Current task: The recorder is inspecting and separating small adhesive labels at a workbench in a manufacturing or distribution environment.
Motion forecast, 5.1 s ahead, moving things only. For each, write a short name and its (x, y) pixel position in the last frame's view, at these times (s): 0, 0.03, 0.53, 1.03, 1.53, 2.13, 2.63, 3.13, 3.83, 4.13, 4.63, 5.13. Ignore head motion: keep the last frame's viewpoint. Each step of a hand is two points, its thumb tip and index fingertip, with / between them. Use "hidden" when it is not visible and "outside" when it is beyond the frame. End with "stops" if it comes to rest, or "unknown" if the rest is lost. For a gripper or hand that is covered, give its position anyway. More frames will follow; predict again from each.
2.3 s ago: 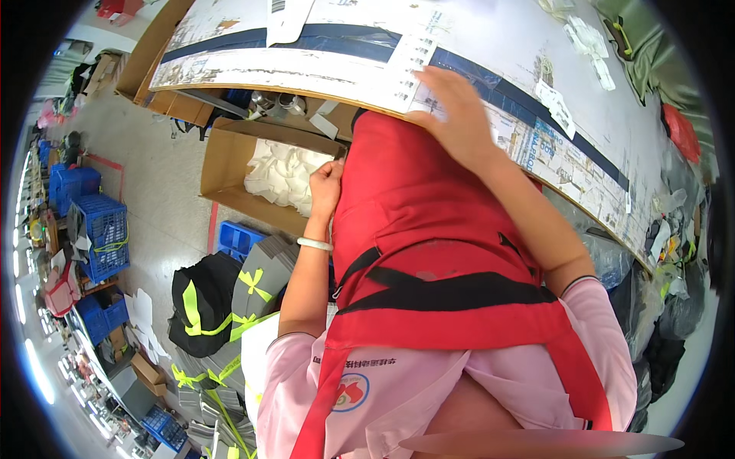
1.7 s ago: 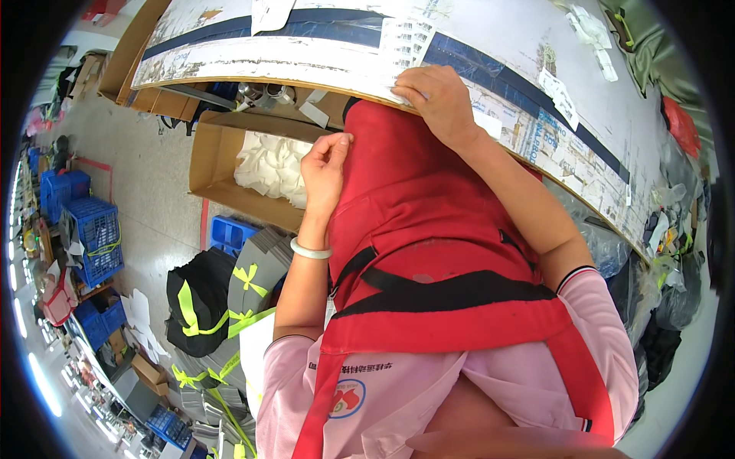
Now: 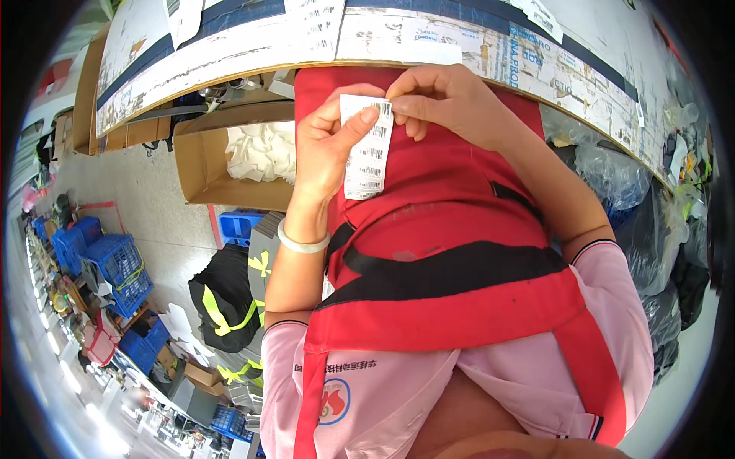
white label backing strip: (366, 147) (368, 146) (378, 145) (390, 151) (369, 145) stops
small barcode sticker: (374, 109) (376, 109) (391, 109) (403, 99) (434, 3) (428, 19) (433, 48) (430, 49) (426, 50) (425, 52) (527, 15) hidden
small barcode sticker: (374, 131) (376, 130) (389, 131) (406, 124) (379, 111) stops
small barcode sticker: (369, 153) (370, 152) (380, 149) (398, 144) (373, 129) stops
small barcode sticker: (366, 171) (367, 170) (374, 167) (392, 164) (369, 148) stops
small barcode sticker: (365, 186) (366, 185) (370, 180) (382, 181) (366, 167) (365, 168) (368, 167) stops
white fabric tag: (438, 53) (438, 53) (438, 53) (438, 53) (438, 53) (438, 53) (438, 53) (438, 53) (438, 53) (427, 56) (530, 17) hidden
left hand: (375, 108)/(380, 103) (376, 107)/(381, 102) (388, 112)/(389, 106) (396, 118)/(402, 118) (363, 106)/(371, 109) stops
right hand: (400, 104)/(391, 106) (400, 106)/(390, 108) (412, 97)/(406, 103) (425, 92)/(421, 95) (460, 53)/(460, 16) (452, 69)/(445, 27) (451, 42)/(451, 48) unknown

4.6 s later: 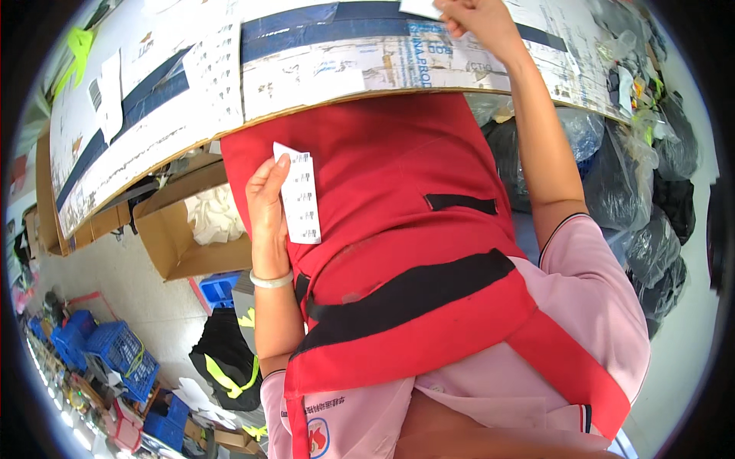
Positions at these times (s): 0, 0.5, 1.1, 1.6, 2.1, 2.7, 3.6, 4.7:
white label backing strip: (300, 195) (299, 195) (305, 199) (314, 188) (314, 190) (314, 190) (299, 196) (317, 192)
small barcode sticker: (299, 158) (297, 159) (303, 175) (333, 81) (328, 84) (323, 84) (429, 3) hidden
small barcode sticker: (301, 177) (299, 180) (305, 198) (306, 170) (307, 171) (306, 171) hidden (312, 187)
small barcode sticker: (303, 196) (305, 198) (312, 215) (317, 187) (318, 186) (317, 186) hidden (329, 194)
small barcode sticker: (305, 216) (309, 217) (316, 230) (326, 204) (326, 204) (325, 203) hidden (337, 205)
small barcode sticker: (308, 234) (312, 234) (318, 238) (334, 222) (334, 223) (333, 223) (331, 226) (342, 213)
white fabric tag: (336, 84) (336, 84) (336, 84) (336, 84) (336, 84) (336, 84) (429, 5) hidden
left hand: (283, 161)/(290, 158) (280, 164)/(288, 159) (271, 154)/(289, 156) (274, 145)/(289, 147) (274, 146)/(289, 148) (273, 146)/(288, 149) (248, 159)/(263, 158) (318, 185)/(312, 168)
right hand: (439, 6)/(438, 10) (373, 76)/(367, 70) (315, 166)/(315, 160) (348, 66)/(352, 72) (343, 70)/(349, 76) (340, 72)/(345, 79) (439, 11)/(451, 4) (320, 161)/(320, 160)

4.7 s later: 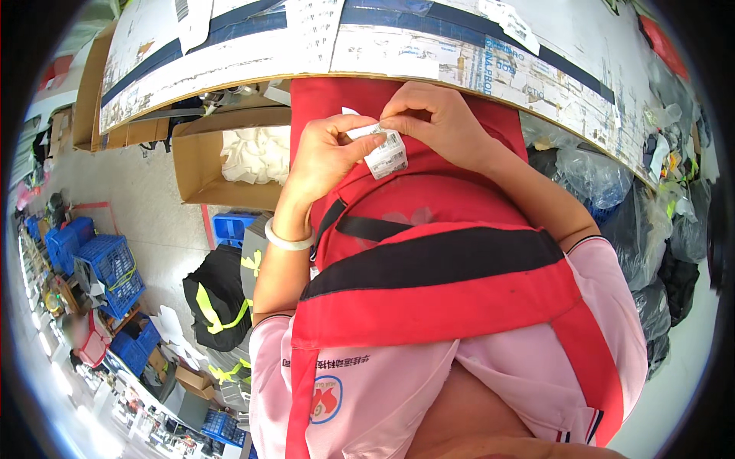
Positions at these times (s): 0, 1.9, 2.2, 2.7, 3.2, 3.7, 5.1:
white label backing strip: (379, 146) (369, 138) (370, 136) (372, 127) (361, 131) (365, 130) (383, 140)
small barcode sticker: (382, 137) (405, 65) (405, 65) (515, 30) (512, 27) (520, 31) hidden
small barcode sticker: (387, 151) (374, 134) (375, 131) (379, 134) (374, 140) (376, 135) (404, 106)
small barcode sticker: (390, 163) (376, 150) (377, 148) (383, 150) (378, 155) (381, 153) hidden
small barcode sticker: (393, 171) (379, 164) (380, 162) (386, 162) (382, 168) (384, 167) hidden
white fabric tag: (413, 68) (413, 68) (405, 65) (516, 31) (512, 29) (521, 33) hidden
white fabric tag: hidden hidden hidden (448, 61) (448, 61) (456, 63) (476, 70)
left hand: (381, 140)/(379, 126) (349, 95)/(371, 108) (350, 93)/(371, 106) (347, 98)/(364, 89) (358, 122)/(360, 102) (362, 123)/(365, 106) (352, 104)/(375, 121)
right hand: (392, 120)/(392, 120) (421, 63)/(420, 69) (419, 63)/(420, 69) (518, 33)/(521, 39) (505, 38)/(514, 34) (456, 62)/(456, 56) (426, 104)/(421, 106)

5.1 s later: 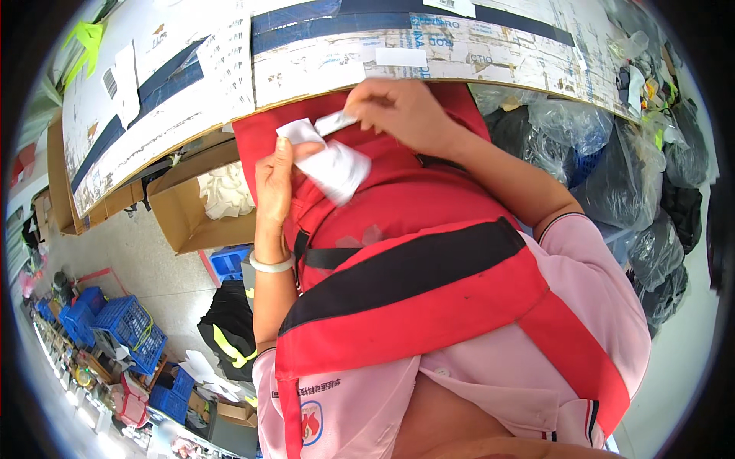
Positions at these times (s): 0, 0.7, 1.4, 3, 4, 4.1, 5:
white label backing strip: (327, 161) (310, 162) (309, 162) (307, 160) (304, 163) (304, 163) (304, 169)
small barcode sticker: (335, 122) (371, 26) (401, 41) (395, 59) (393, 61) (387, 74) hidden
small barcode sticker: hidden (320, 166) (319, 166) (316, 164) (324, 179) (325, 180) hidden
small barcode sticker: hidden (331, 180) (330, 180) (327, 178) (333, 184) (336, 188) (331, 198)
white fabric tag: (401, 57) (401, 57) (401, 57) (401, 57) (395, 66) (387, 81) hidden
left hand: (284, 137)/(315, 143) (289, 137)/(305, 141) (287, 136)/(304, 139) (284, 135)/(299, 136) (287, 147)/(293, 141) (292, 153)/(297, 146) (295, 164)/(305, 159)
right hand: (358, 112)/(355, 115) (391, 41)/(390, 27) (420, 41)/(416, 37) (408, 52)/(408, 55) (411, 53)/(409, 58) (405, 65)/(402, 69) (381, 64)/(378, 59)

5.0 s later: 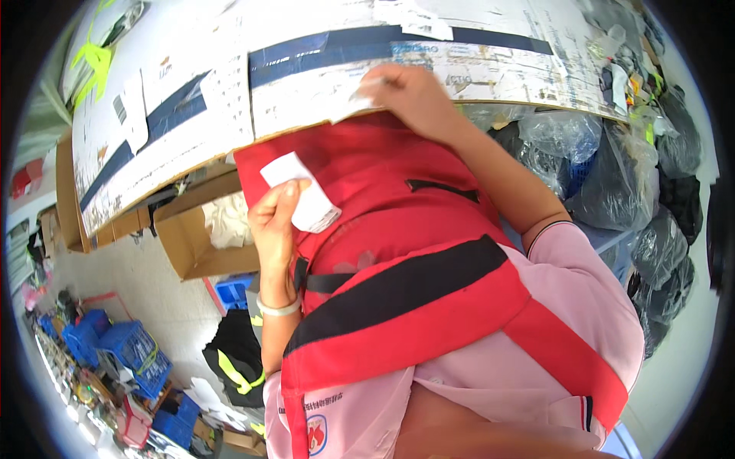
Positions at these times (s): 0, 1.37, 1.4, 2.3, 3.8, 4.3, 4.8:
white label backing strip: (301, 193) (264, 199) (264, 198) (307, 173) (306, 189) stops
small barcode sticker: hidden hidden hidden (316, 151) (308, 73) (308, 80) (309, 82)
white fabric tag: (354, 108) (325, 106) stops
left hand: (293, 187)/(303, 183) (258, 198)/(267, 179) (251, 200)/(262, 179) (296, 182)/(323, 193) (282, 171)/(310, 178) unknown
right hand: (368, 91)/(365, 87) (299, 196)/(301, 193) (293, 197)/(297, 193) (330, 136)/(331, 135) (347, 101)/(318, 70) (349, 110)/(323, 78) (348, 110)/(325, 82)

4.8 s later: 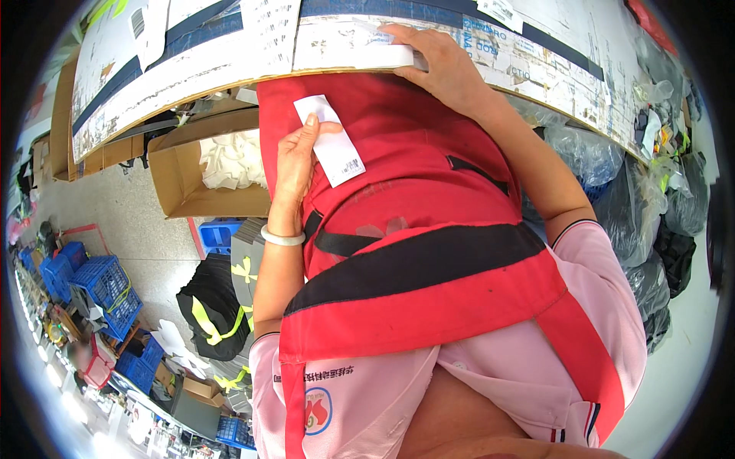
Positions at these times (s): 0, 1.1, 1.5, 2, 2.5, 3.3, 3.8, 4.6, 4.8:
white label backing strip: (331, 141) (330, 140) (330, 140) (330, 139) (329, 138) (331, 140) (323, 124) (327, 130) (329, 132)
small barcode sticker: (367, 28) (381, 51) (378, 52) (374, 54) (382, 50) hidden hidden hidden hidden
small barcode sticker: (350, 166) (349, 165) (349, 165) (348, 165) (348, 165) (354, 156) (349, 132) (381, 48) (379, 50)
right hand: (401, 68)/(386, 32) (393, 43)/(394, 47) (391, 46)/(392, 51) (391, 48)/(393, 53) (400, 43)/(401, 47) (410, 80)/(409, 80) (356, 124)/(357, 128) (398, 44)/(400, 49) (396, 46)/(399, 51)

